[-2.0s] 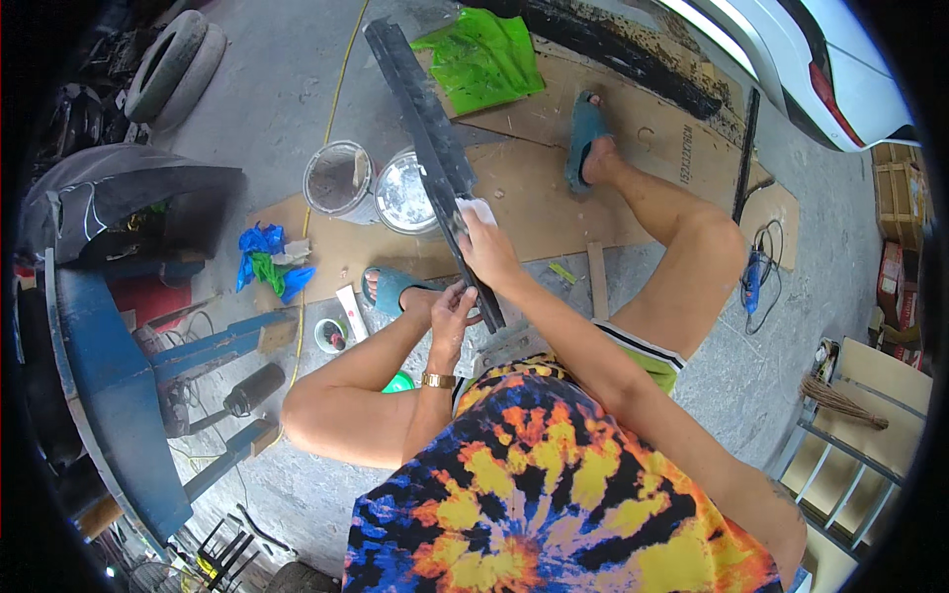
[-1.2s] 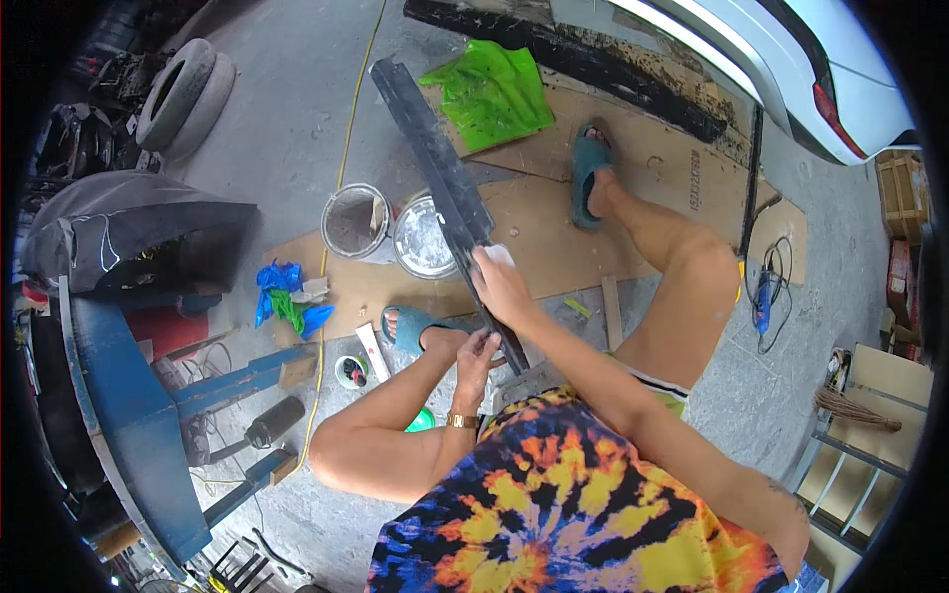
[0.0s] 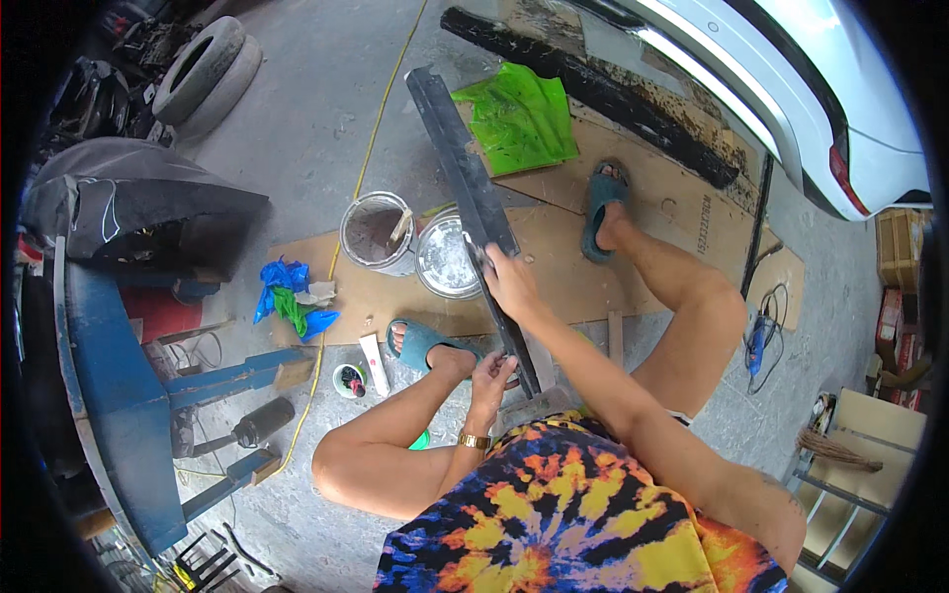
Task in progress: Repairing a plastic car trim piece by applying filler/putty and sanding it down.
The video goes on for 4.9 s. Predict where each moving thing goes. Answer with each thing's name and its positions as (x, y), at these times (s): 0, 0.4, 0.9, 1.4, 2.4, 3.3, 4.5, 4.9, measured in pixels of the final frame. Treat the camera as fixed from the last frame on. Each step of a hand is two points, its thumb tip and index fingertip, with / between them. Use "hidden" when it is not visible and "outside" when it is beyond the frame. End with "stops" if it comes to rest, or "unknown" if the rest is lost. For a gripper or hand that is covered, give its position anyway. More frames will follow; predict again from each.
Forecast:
long black plastic car trim piece: (479, 215) (480, 216) (479, 220) (476, 225) (483, 234) (488, 217) (479, 206) (479, 197)
small dark sandpaper block: hidden hidden hidden hidden (566, 351) (483, 249) (473, 229) (467, 213)
left hand: (513, 359)/(507, 351) (510, 358)/(507, 349) (507, 356)/(503, 348) (505, 355)/(503, 350) (488, 360)/(492, 349) (508, 361)/(495, 343) (511, 360)/(493, 335) (512, 358)/(496, 335)
right hand: (485, 262)/(486, 247) (493, 288)/(495, 273) (506, 331)/(512, 318) (505, 310)/(508, 298) (564, 359)/(570, 349) (487, 262)/(493, 258) (481, 234)/(484, 226) (473, 227)/(477, 217)

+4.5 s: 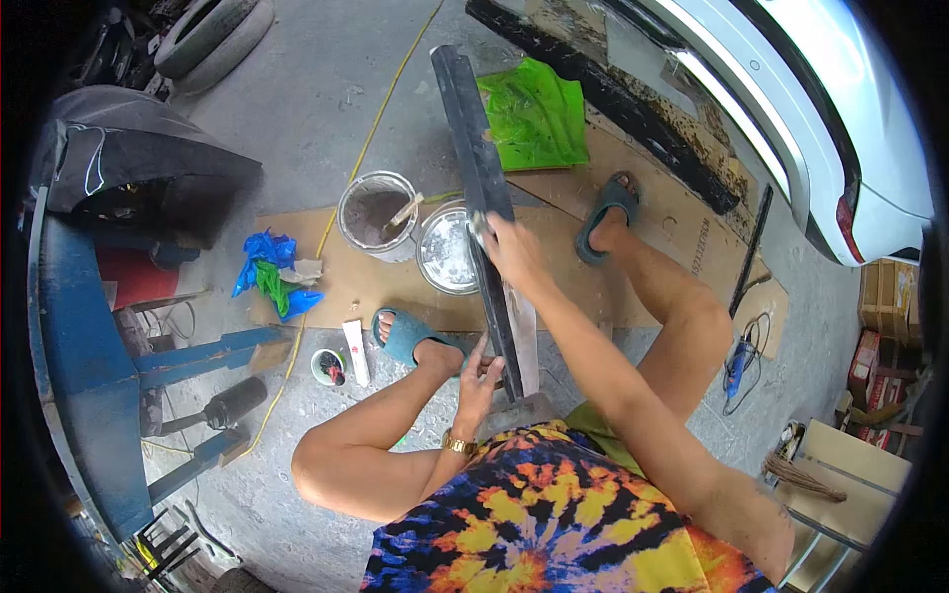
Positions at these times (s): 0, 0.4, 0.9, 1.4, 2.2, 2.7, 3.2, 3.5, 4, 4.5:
long black plastic car trim piece: (488, 203) (489, 194) (481, 202) (490, 223) (519, 247) (509, 248) (505, 249) (512, 250) (503, 236) (501, 227)
small dark sandpaper block: (480, 227) (476, 209) (473, 221) (503, 201) (521, 310) (562, 385) (560, 379) stops
left hand: (504, 363)/(487, 336) (506, 362)/(490, 337) (506, 363)/(489, 338) (498, 362)/(485, 341) (499, 358)/(484, 337) (485, 357)/(486, 339) (479, 360)/(486, 344) (491, 358)/(482, 338) (490, 342)/(477, 321) (490, 336)/(473, 320)
right hand: (488, 233)/(492, 225) (480, 224)/(485, 215) (484, 227)/(488, 216) (500, 211)/(511, 205) (518, 332)/(526, 320) (561, 404)/(571, 392) (562, 391)/(572, 381) (556, 391)/(568, 377) (557, 391)/(551, 377) (551, 392)/(548, 382)

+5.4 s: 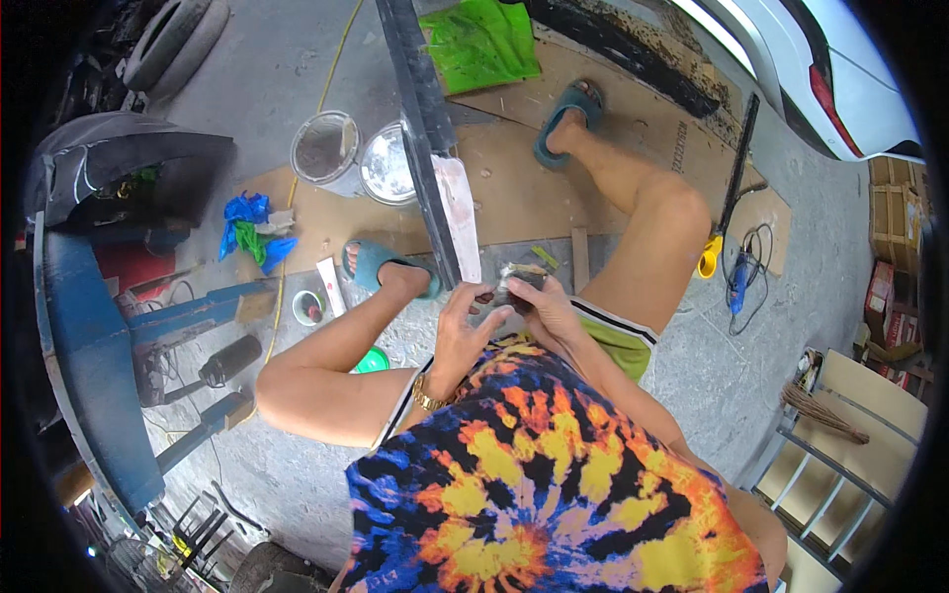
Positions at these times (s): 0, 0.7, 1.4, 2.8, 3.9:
small dark sandpaper block: (517, 286) (506, 285) (521, 296) (519, 315) (465, 261)
left hand: (495, 304)/(487, 293) (503, 307)/(487, 277) (503, 298)/(507, 292) (515, 324)/(509, 320) (425, 261)/(429, 260)
right hand: (509, 285)/(507, 274) (519, 289)/(508, 280) (535, 311)/(534, 277) (524, 311)/(527, 309) (464, 269)/(470, 257)

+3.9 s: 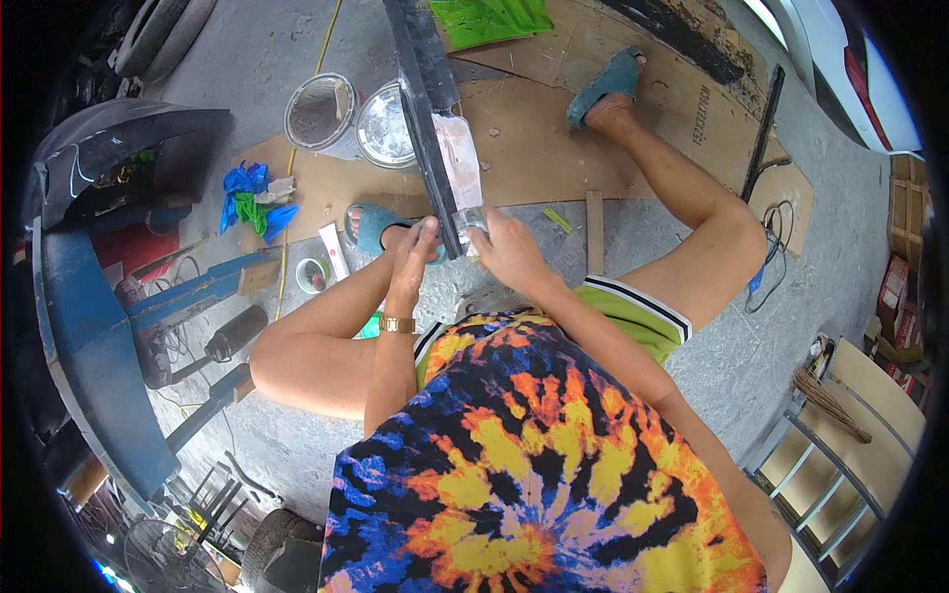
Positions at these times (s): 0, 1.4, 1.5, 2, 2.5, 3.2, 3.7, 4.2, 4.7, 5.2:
long black plastic car trim piece: (426, 92) (437, 95) (436, 95) (438, 93) (436, 93) (439, 91) (437, 89) (439, 83) (445, 79) (425, 105)
small dark sandpaper block: (473, 225) (476, 284) (477, 289) (490, 289) (543, 231) (516, 269) (521, 223) (526, 182) stops
left hand: (431, 224)/(436, 223) (445, 225)/(452, 228) (444, 226)/(451, 228) (437, 226)/(449, 229) (419, 225)/(440, 224) (434, 224)/(439, 216) (421, 236)/(423, 224) (419, 230)/(419, 215) (416, 235)/(419, 221) (375, 253)/(380, 233)
right hand: (471, 234)/(479, 221) (467, 269)/(474, 255) (478, 285)/(486, 271) (496, 288)/(507, 274) (539, 232)/(541, 228) (511, 268)/(524, 255) (499, 176)/(496, 140) (476, 329)/(456, 304) (475, 108)/(481, 94) (455, 108)/(463, 107)

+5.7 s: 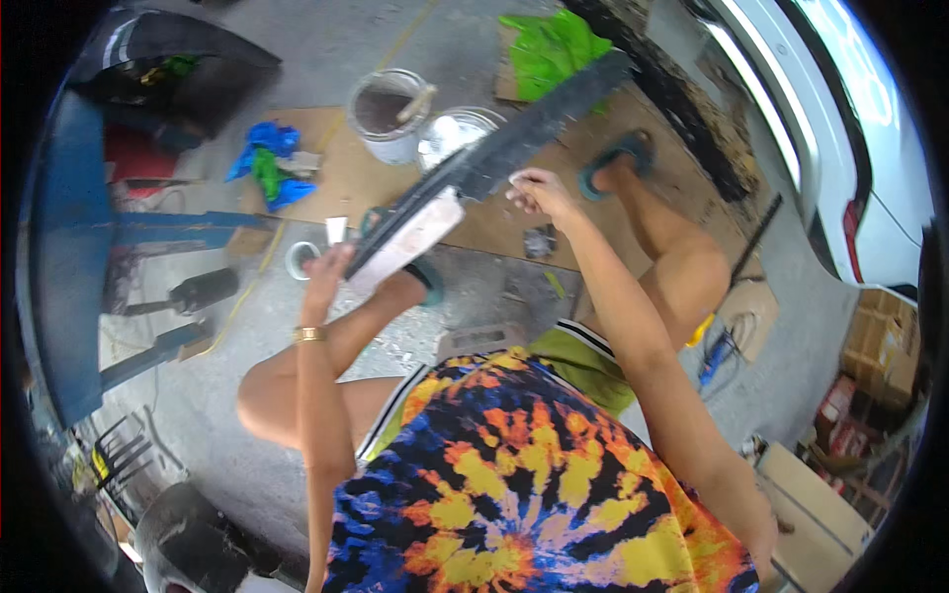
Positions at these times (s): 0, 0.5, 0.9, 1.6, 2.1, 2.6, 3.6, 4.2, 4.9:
long black plastic car trim piece: (482, 163) (481, 159) (488, 161) (495, 161) (512, 197) (485, 143) (459, 152) (467, 147) (467, 147)
left hand: (347, 249)/(353, 249) (324, 236)/(322, 229) (376, 243)/(366, 217) (386, 257)/(372, 247) (395, 321)/(382, 280) (369, 275)/(363, 229) (332, 252)/(344, 243) (288, 265)/(297, 256) (280, 251)/(285, 237)
right hand: (519, 180)/(516, 180) (561, 256)/(564, 255) (530, 304)/(556, 288) (531, 127)/(545, 142) (568, 142)/(557, 148) (537, 96)/(528, 96) (543, 91)/(543, 91) (567, 153)/(564, 157) (531, 303)/(558, 285)

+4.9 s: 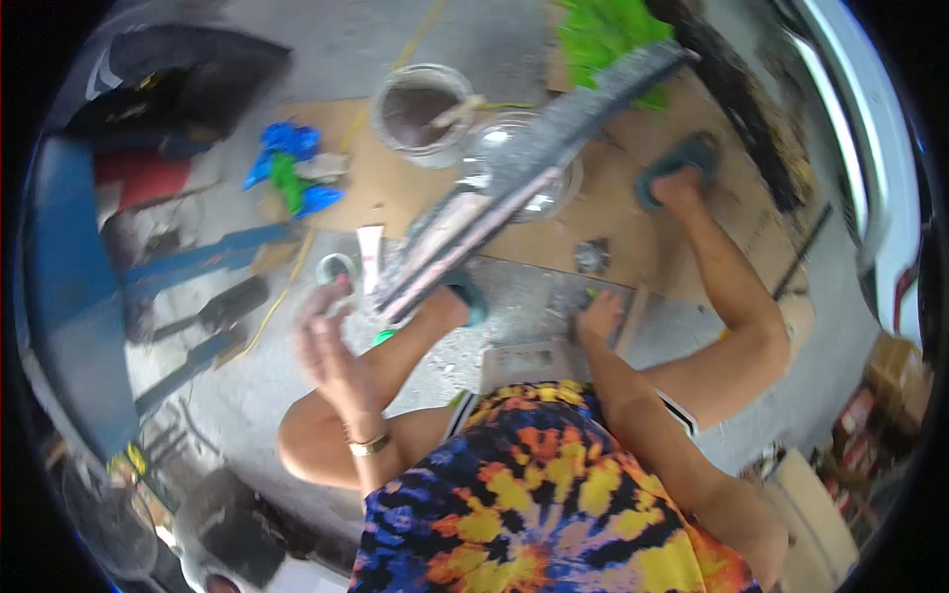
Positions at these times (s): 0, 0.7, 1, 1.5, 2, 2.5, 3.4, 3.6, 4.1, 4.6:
metal putty spreader with yellow-green grip: (577, 301) (577, 301) (577, 301) (553, 303) (590, 445) (614, 501) (703, 221) (715, 248) (687, 374) (807, 188)
plain gray metal putty spreader: (560, 302) (560, 302) (552, 299) (534, 293) (515, 286) (507, 249) (459, 93) (473, 112) (487, 167) (523, 171)
left hand: (321, 321)/(325, 297) (537, 395)/(539, 373) (524, 402)/(525, 383) (515, 395)/(514, 378) (504, 343)/(521, 329) (529, 355)/(525, 333) (532, 170)/(520, 138) (536, 191)/(530, 151) (552, 232)/(554, 192) (564, 242)/(562, 204)
right hand: (576, 312)/(604, 294) (566, 298)/(577, 271) (558, 302)/(562, 277) (558, 301)/(558, 279) (574, 333)/(576, 316) (597, 353)/(608, 332) (585, 97)/(599, 102) (574, 121)/(592, 120) (568, 184)/(586, 163) (696, 93)/(678, 93)

